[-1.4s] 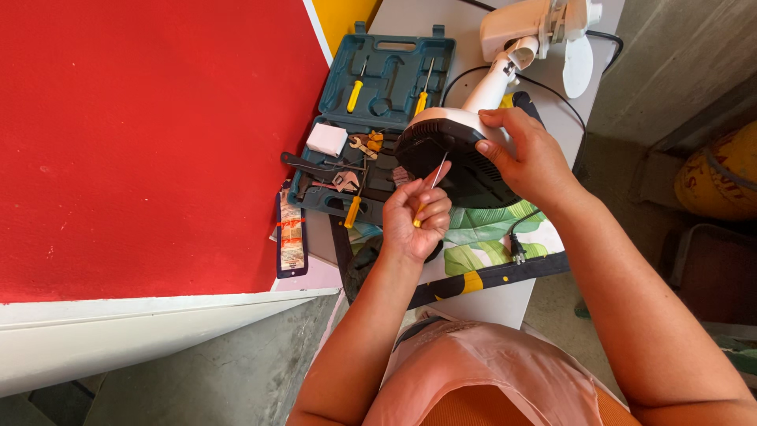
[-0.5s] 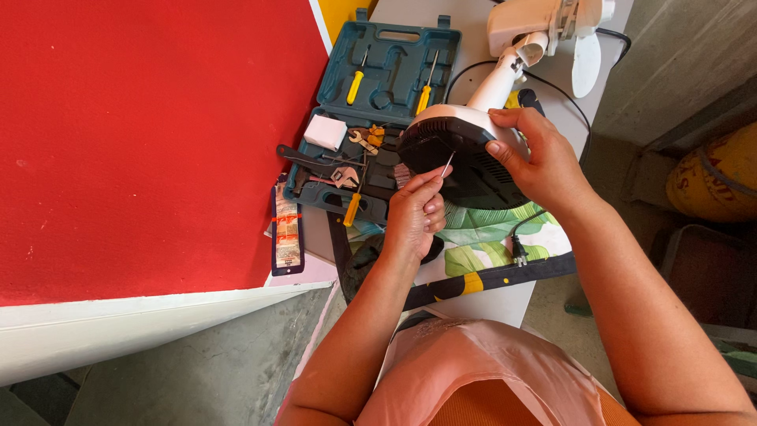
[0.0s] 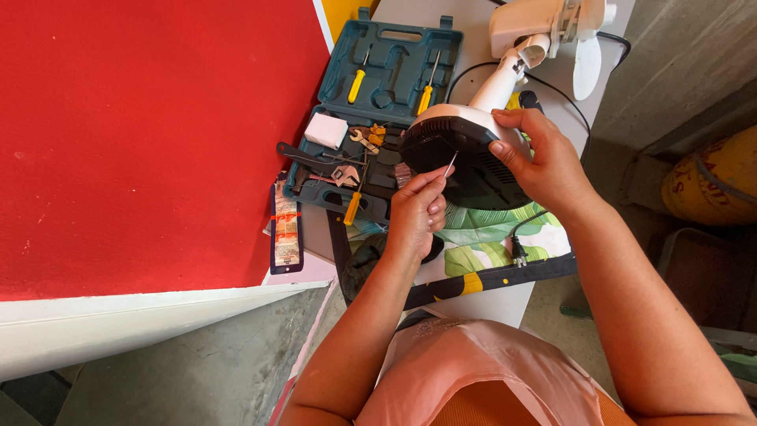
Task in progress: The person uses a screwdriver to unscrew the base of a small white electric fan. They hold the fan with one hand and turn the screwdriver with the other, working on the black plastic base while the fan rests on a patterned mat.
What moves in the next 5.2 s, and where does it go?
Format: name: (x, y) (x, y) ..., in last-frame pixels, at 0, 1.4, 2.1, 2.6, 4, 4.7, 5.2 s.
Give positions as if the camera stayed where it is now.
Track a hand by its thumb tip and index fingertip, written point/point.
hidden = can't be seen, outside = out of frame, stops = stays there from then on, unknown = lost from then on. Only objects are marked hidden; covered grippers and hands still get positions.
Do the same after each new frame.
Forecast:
yellow-handled screwdriver: (441, 182) (448, 171) (441, 193) (443, 198) (447, 185) (442, 196) (450, 172)
left hand: (442, 179)/(452, 168) (442, 186)/(448, 167) (416, 170)/(416, 168) (432, 192)/(452, 201) (443, 184)/(463, 182) (443, 182)/(465, 178) (451, 184)/(443, 168)
right hand: (493, 145)/(500, 120) (494, 149)/(501, 123) (444, 181)/(444, 187) (493, 162)/(495, 158) (483, 123)/(474, 110) stops

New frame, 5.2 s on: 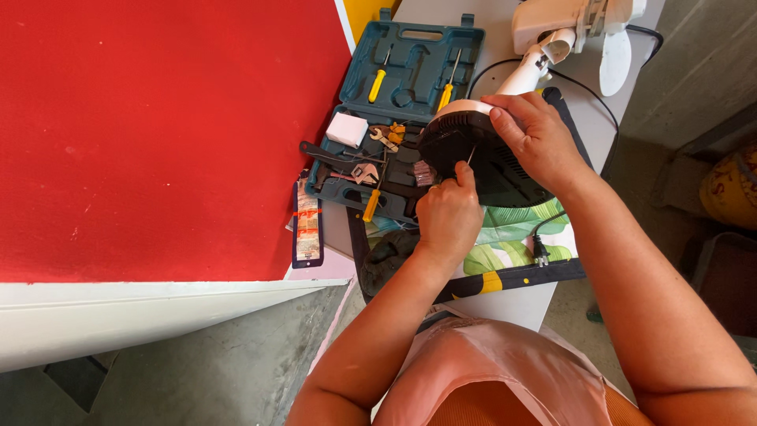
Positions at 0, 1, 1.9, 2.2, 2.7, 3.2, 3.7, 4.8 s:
yellow-handled screwdriver: (466, 167) (463, 164) (453, 187) (464, 174) (449, 183) (460, 172) (456, 179) (483, 211)
left hand: (467, 178)/(458, 163) (461, 173)/(464, 160) (452, 171)/(465, 183) (461, 174)/(457, 191) (447, 172)/(465, 174) (458, 179)/(450, 171) (458, 168)/(482, 172) (481, 223)/(485, 210)
right hand: (494, 116)/(488, 101) (496, 118)/(487, 102) (495, 116)/(486, 101) (495, 116)/(486, 101) (492, 117)/(485, 102) (492, 118)/(486, 101) (493, 118)/(486, 102) (549, 166)/(552, 135)

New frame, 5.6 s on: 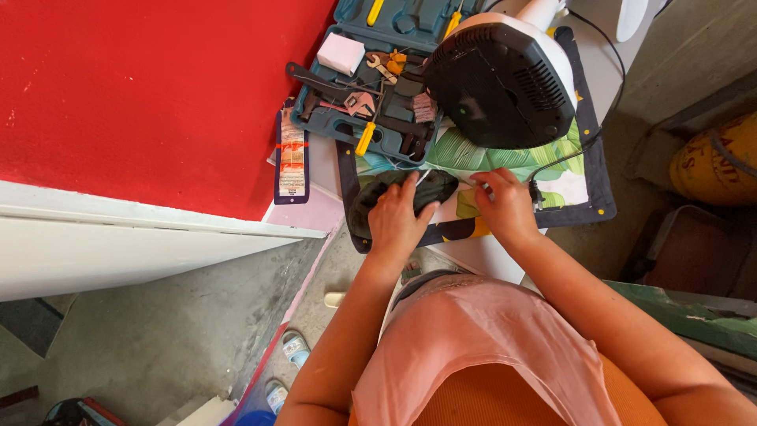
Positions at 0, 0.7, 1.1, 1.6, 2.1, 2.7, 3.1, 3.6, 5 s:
yellow-handled screwdriver: (420, 181) (439, 177) (464, 180) (464, 180) (467, 177) (467, 187) (484, 138) stops
small metal screw: hidden hidden (477, 155) (474, 157) (478, 155) (488, 146) (494, 140) (502, 133) hidden
left hand: (433, 205)/(415, 175) (436, 187)/(441, 177) (463, 193)/(466, 184) (463, 189)/(471, 183) (467, 187)/(473, 181) (477, 184)/(471, 180) (497, 142)/(494, 137) (500, 136)/(496, 133) (505, 134)/(502, 134)
right hand: (478, 186)/(474, 176) (475, 161)/(470, 164) (487, 155)/(479, 155) (484, 160)/(475, 160) (491, 154)/(474, 151) (505, 157)/(469, 157) (545, 160)/(558, 143) (505, 153)/(549, 101) (501, 139)/(553, 87)

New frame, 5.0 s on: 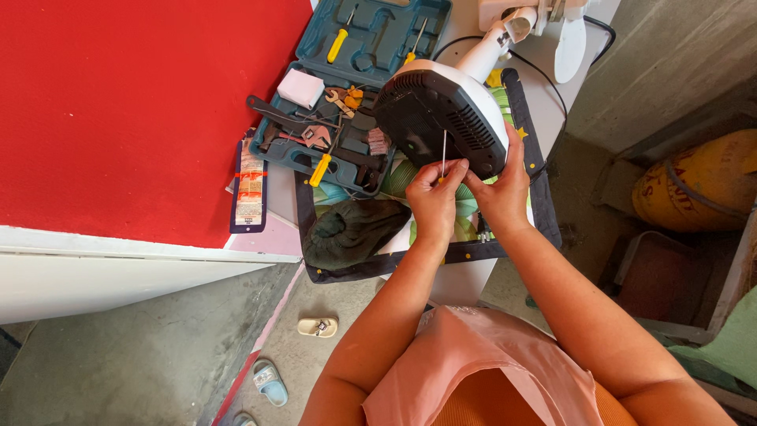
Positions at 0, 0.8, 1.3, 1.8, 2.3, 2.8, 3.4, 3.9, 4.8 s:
yellow-handled screwdriver: (442, 168) (439, 166) (429, 166) (453, 192) (451, 183) (452, 180) (450, 186) (449, 194) (454, 201)
left hand: (463, 164)/(461, 163) (462, 161)/(449, 162) (468, 167)/(454, 167) (452, 204)/(451, 187) (451, 191)/(451, 182) (453, 184)/(451, 177) (460, 187)/(455, 164) (446, 204)/(454, 217) (451, 200)/(459, 206)
right hand: (461, 168)/(505, 122) (461, 173)/(505, 122) (463, 173)/(508, 123) (457, 170)/(504, 120) (456, 171)/(502, 122) (459, 172)/(503, 122) (456, 172)/(446, 174) (465, 172)/(457, 171) (466, 180)/(465, 179)

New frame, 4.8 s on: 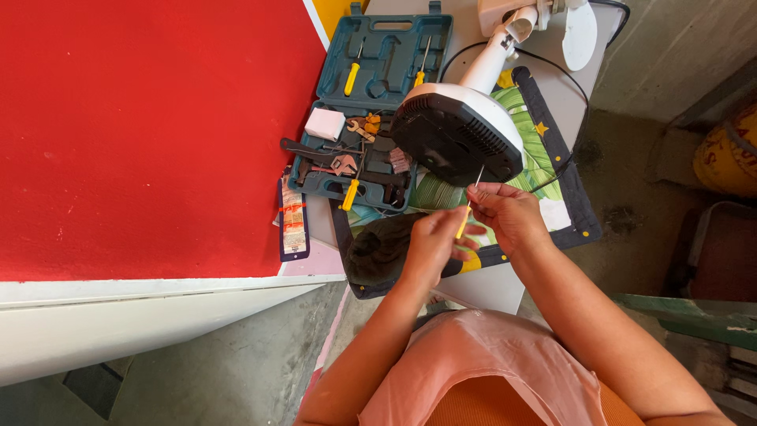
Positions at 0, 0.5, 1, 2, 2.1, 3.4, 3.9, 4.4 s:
yellow-handled screwdriver: (467, 211) (467, 207) (473, 194) (469, 209) (469, 210) (469, 212) (468, 201) (463, 200)
left hand: (462, 210)/(472, 215) (456, 203)/(474, 212) (470, 199)/(483, 201) (463, 208)/(484, 218) (463, 206)/(484, 216) (461, 208)/(479, 220) (462, 206)/(479, 219) (470, 205)/(464, 208)
right hand: (477, 189)/(476, 188) (477, 185)/(474, 189) (516, 150)/(521, 122) (482, 183)/(479, 186) (499, 180)/(498, 189) (472, 188)/(475, 196) (495, 153)/(506, 113) (472, 178)/(509, 113)

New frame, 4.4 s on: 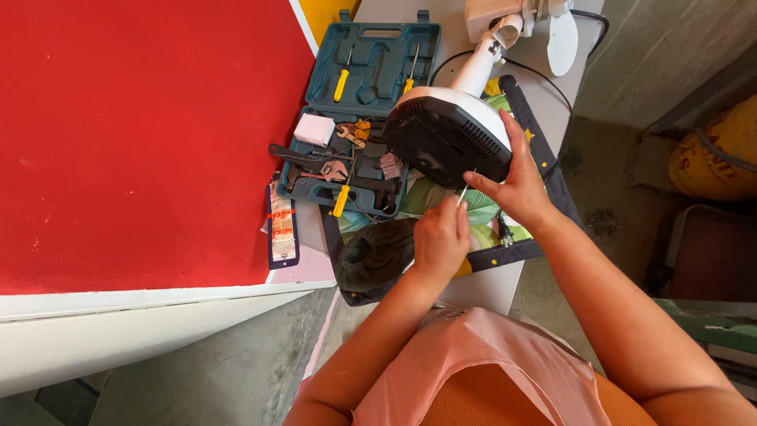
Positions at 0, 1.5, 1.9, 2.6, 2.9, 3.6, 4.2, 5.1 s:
yellow-handled screwdriver: (459, 201) (462, 211) (459, 198) (466, 190) (472, 191) (462, 208) (475, 182) (472, 186)
left hand: (465, 205)/(460, 209) (457, 199)/(475, 208) (455, 196)/(472, 201) (463, 197)/(470, 193) (468, 188)/(486, 195) (463, 190)/(480, 193) (478, 194)/(472, 193) (468, 191)/(477, 185)
right hand: (467, 178)/(502, 113) (476, 184)/(474, 190) (491, 146)/(494, 115) (497, 143)/(499, 114) (497, 144)/(499, 114) (498, 142)/(500, 111) (498, 144)/(504, 113) (493, 130)/(486, 108)

